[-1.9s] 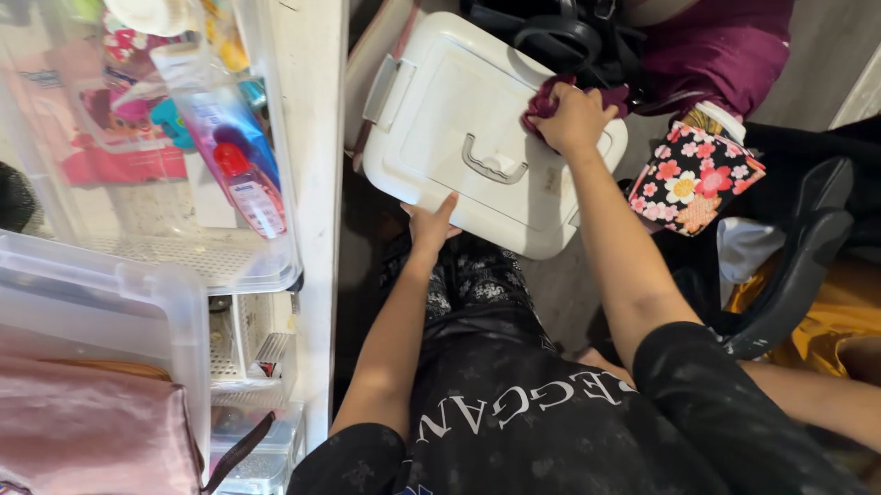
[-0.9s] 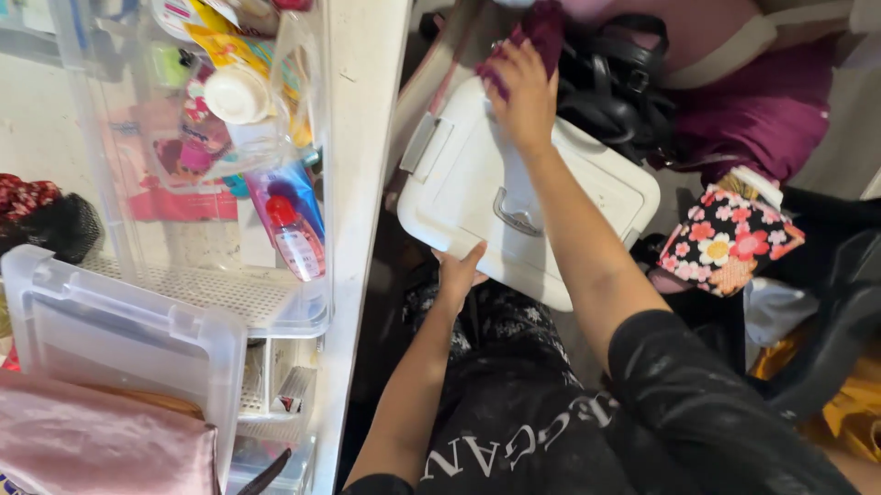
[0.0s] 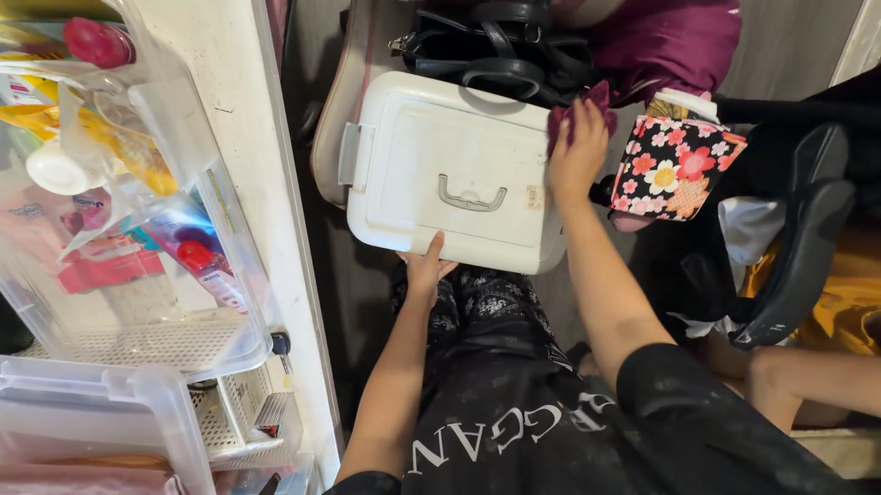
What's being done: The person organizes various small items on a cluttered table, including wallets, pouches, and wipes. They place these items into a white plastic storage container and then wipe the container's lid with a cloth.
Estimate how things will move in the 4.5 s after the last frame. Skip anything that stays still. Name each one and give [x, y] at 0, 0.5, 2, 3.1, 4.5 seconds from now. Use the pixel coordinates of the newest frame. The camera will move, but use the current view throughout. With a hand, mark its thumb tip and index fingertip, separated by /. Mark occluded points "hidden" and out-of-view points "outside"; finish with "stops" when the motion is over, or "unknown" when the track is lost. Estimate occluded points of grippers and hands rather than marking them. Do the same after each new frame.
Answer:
maroon cloth: [581, 115] [595, 145] [519, 103] [376, 141] [434, 113]
white lidded plastic storage container: [465, 173] [467, 170] [472, 160] [478, 162] [483, 166]
left hand: [440, 232]/[408, 234] [442, 232]/[405, 233] [438, 221]/[400, 222] [394, 226]/[396, 217] [398, 231]/[391, 227]
right hand: [565, 124]/[579, 103] [610, 119]/[606, 120] [508, 139]/[511, 116] [386, 209]/[375, 174] [427, 156]/[423, 139]

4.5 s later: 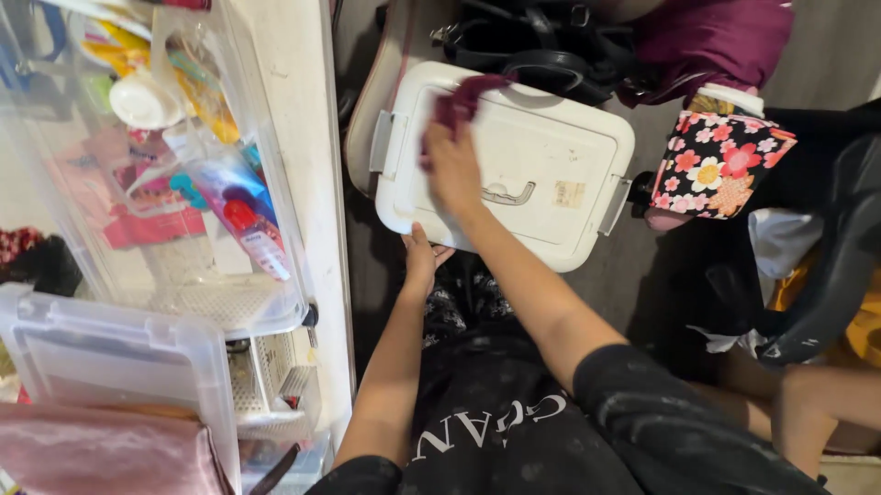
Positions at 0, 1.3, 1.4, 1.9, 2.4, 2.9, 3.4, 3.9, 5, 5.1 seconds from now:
maroon cloth: [458, 107] [428, 82] [452, 43] [407, 175] [502, 196] [591, 221] [548, 176] [596, 171] [488, 223] [489, 227]
left hand: [415, 224]/[408, 221] [414, 222]/[406, 219] [415, 222]/[405, 221] [417, 223]/[410, 221] [417, 226]/[385, 227] [511, 212]/[513, 195] [501, 208]/[501, 167] [497, 215]/[497, 196] [493, 169]/[499, 167] [494, 170]/[500, 166]
right hand: [449, 149]/[446, 133] [436, 114]/[412, 69] [439, 114]/[425, 54] [415, 194]/[394, 160] [499, 229]/[496, 201] [553, 259]/[571, 226] [502, 210]/[531, 167] [561, 211]/[584, 190] [484, 187]/[485, 179] [477, 193]/[479, 180]

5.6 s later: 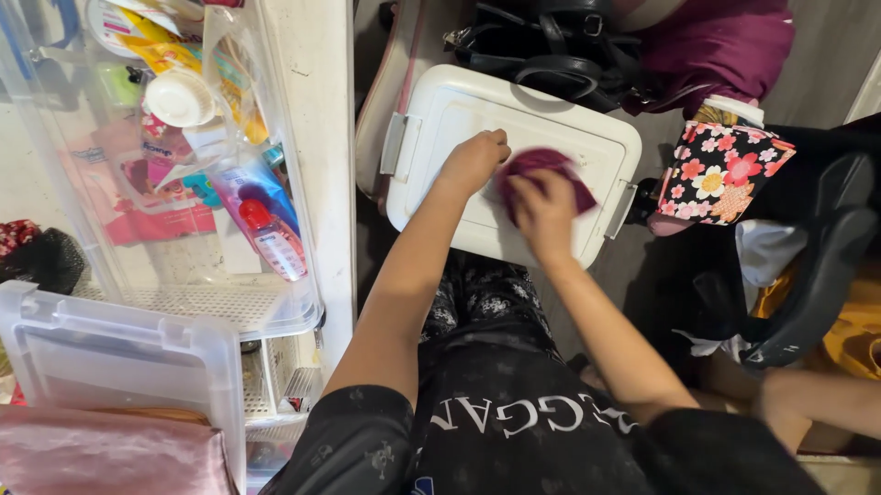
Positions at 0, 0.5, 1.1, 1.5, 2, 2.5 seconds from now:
maroon cloth: [545, 180] [536, 206] [552, 203] [564, 220] [583, 202] [581, 219]
left hand: [495, 165]/[499, 161] [491, 167]/[496, 167] [492, 167]/[496, 165] [490, 170]/[494, 168] [486, 172]/[496, 167] [473, 230]/[487, 195]
right hand: [518, 200]/[516, 181] [487, 215]/[488, 191] [503, 205]/[493, 183] [519, 222]/[519, 205] [544, 216]/[539, 199] [563, 246]/[548, 232]

